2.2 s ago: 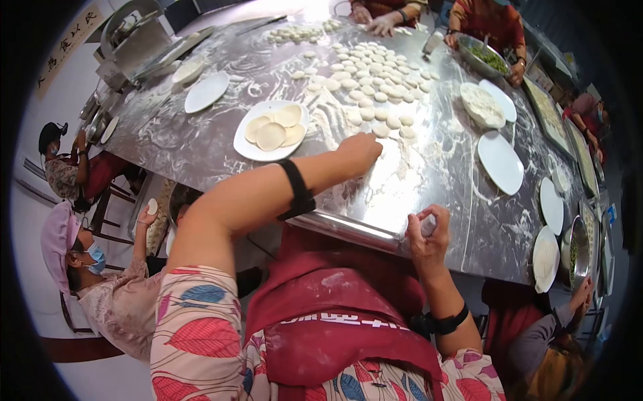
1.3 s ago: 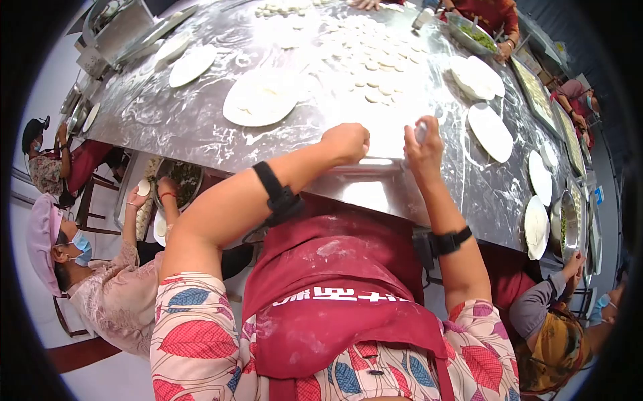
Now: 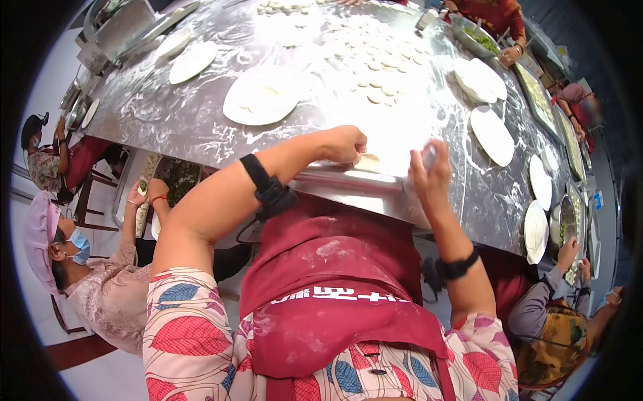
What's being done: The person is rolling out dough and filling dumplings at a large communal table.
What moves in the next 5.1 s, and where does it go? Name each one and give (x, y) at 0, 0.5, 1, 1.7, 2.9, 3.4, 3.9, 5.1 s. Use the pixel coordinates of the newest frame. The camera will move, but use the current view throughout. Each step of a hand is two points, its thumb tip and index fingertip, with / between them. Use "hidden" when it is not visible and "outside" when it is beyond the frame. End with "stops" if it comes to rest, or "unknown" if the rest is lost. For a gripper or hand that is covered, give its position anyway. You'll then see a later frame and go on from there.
steel rolling pin with handle: (352, 179) (355, 173) (357, 167) (357, 181) (339, 184) (346, 183) (350, 188) (354, 193)
round dough piece: (368, 161) (372, 159) (371, 156) (370, 160) (279, 79) stops
round dough piece: (351, 83) (351, 83) (351, 83) (351, 83) (351, 83) (350, 85) (366, 117) (374, 138)
left hand: (357, 159)/(360, 157) (364, 158)/(363, 154) (364, 154)/(361, 152) (368, 155)/(366, 153) (272, 70)/(271, 66) (348, 91)/(349, 82) (366, 118)/(368, 109) (381, 140)/(379, 135)
right hand: (413, 153)/(427, 148) (413, 140)/(426, 134) (411, 133)/(423, 128) (414, 151)/(427, 147) (414, 174)/(428, 167) (413, 172)/(427, 164) (413, 175)/(428, 167) (413, 181)/(428, 174)

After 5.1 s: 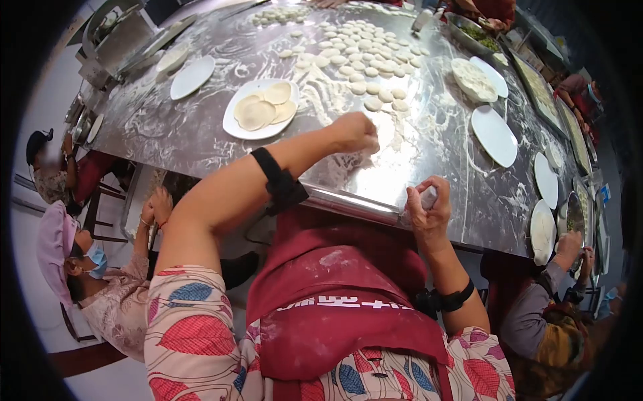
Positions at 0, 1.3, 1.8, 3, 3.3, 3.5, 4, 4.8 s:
steel rolling pin with handle: (352, 205) (350, 200) (349, 193) (352, 196) (356, 175) (350, 201) (350, 204) (338, 200)
round dough piece: (370, 148) (363, 178) (367, 175) (371, 173) (375, 164) (370, 177) (369, 177) (291, 117)
left hand: (378, 150)/(376, 144) (356, 168)/(357, 167) (361, 170)/(360, 167) (370, 170)/(368, 165) (369, 163)/(368, 157) (366, 168)/(367, 164) (362, 166)/(366, 163) (287, 117)/(288, 109)
right hand: (411, 190)/(426, 183) (413, 169)/(425, 164) (413, 161)/(425, 157) (412, 168)/(427, 161) (406, 140)/(421, 133) (410, 176)/(426, 169) (410, 183)/(425, 176) (413, 184)/(426, 180)

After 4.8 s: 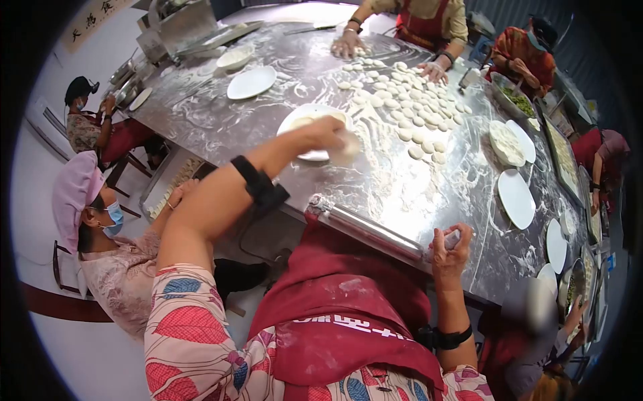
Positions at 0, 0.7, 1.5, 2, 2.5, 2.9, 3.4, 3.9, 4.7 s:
steel rolling pin with handle: (372, 232) (385, 234) (383, 234) (383, 235) (384, 229) (380, 235) (381, 232) (383, 224) (381, 237)
round dough piece: (345, 147) (310, 136) (310, 136) hidden hidden hidden hidden hidden hidden
round dough piece: (438, 157) (450, 153) (392, 211) (393, 217) (395, 219) (398, 219) (399, 216) stops
left hand: (342, 146)/(343, 140) (440, 163)/(446, 158) (392, 205)/(392, 200) (391, 211)/(392, 208) (392, 212)/(390, 209) (390, 213)/(392, 212) (391, 208)/(392, 208) (393, 208)/(391, 207) (396, 207)/(396, 204)
right hand: (439, 230)/(452, 228) (436, 233)/(451, 229) (440, 224)/(443, 228) (445, 213)/(445, 226) (442, 207)/(445, 216) (440, 220)/(441, 233) (443, 215)/(442, 230) (443, 201)/(446, 214) (439, 216)/(443, 227)

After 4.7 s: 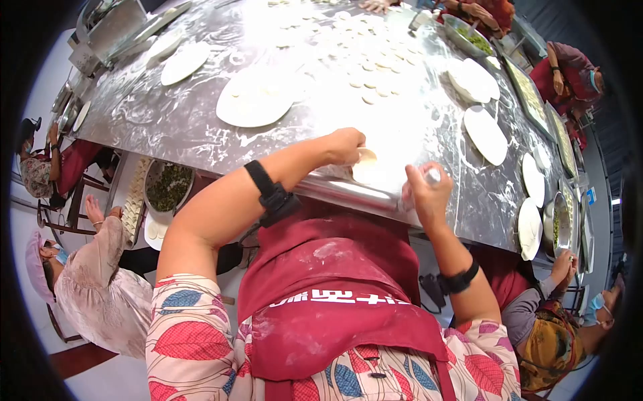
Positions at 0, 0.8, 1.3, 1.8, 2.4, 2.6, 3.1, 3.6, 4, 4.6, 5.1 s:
steel rolling pin with handle: (348, 193) (350, 167) (334, 188) (346, 186) (351, 185) (358, 166) (353, 171) (351, 184) (354, 171) (351, 192) (350, 185)
round dough piece: (367, 166) (367, 157) (283, 91) (262, 85) stops
round dough piece: (369, 98) (369, 98) (369, 98) (369, 98) (361, 162) (361, 162) (362, 163) (362, 164) (369, 157) stops
left hand: (358, 158)/(357, 155) (367, 155)/(362, 153) (286, 83)/(285, 77) (362, 92)/(356, 86) (363, 157)/(363, 153) (366, 154)/(366, 150) (367, 153)/(365, 151) (357, 153)/(358, 149) (363, 155)/(362, 152) (360, 161)/(359, 159) (361, 160)/(360, 158)
right hand: (409, 160)/(415, 172) (404, 124)/(410, 135) (409, 171)/(417, 182) (409, 170)/(416, 178) (409, 162)/(415, 171) (403, 123)/(409, 133) (406, 131)/(413, 141) (409, 153)/(416, 163) (404, 129)/(415, 139) (410, 162)/(417, 164) (408, 154)/(417, 157)

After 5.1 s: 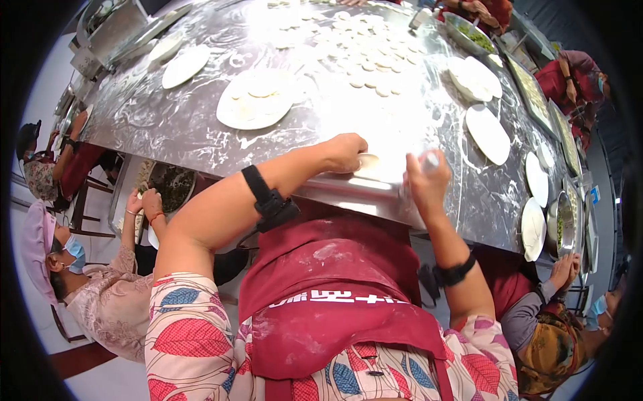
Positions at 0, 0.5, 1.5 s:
right hand: (407, 156)/(417, 158) (408, 151)/(416, 153) (409, 184)/(419, 189)

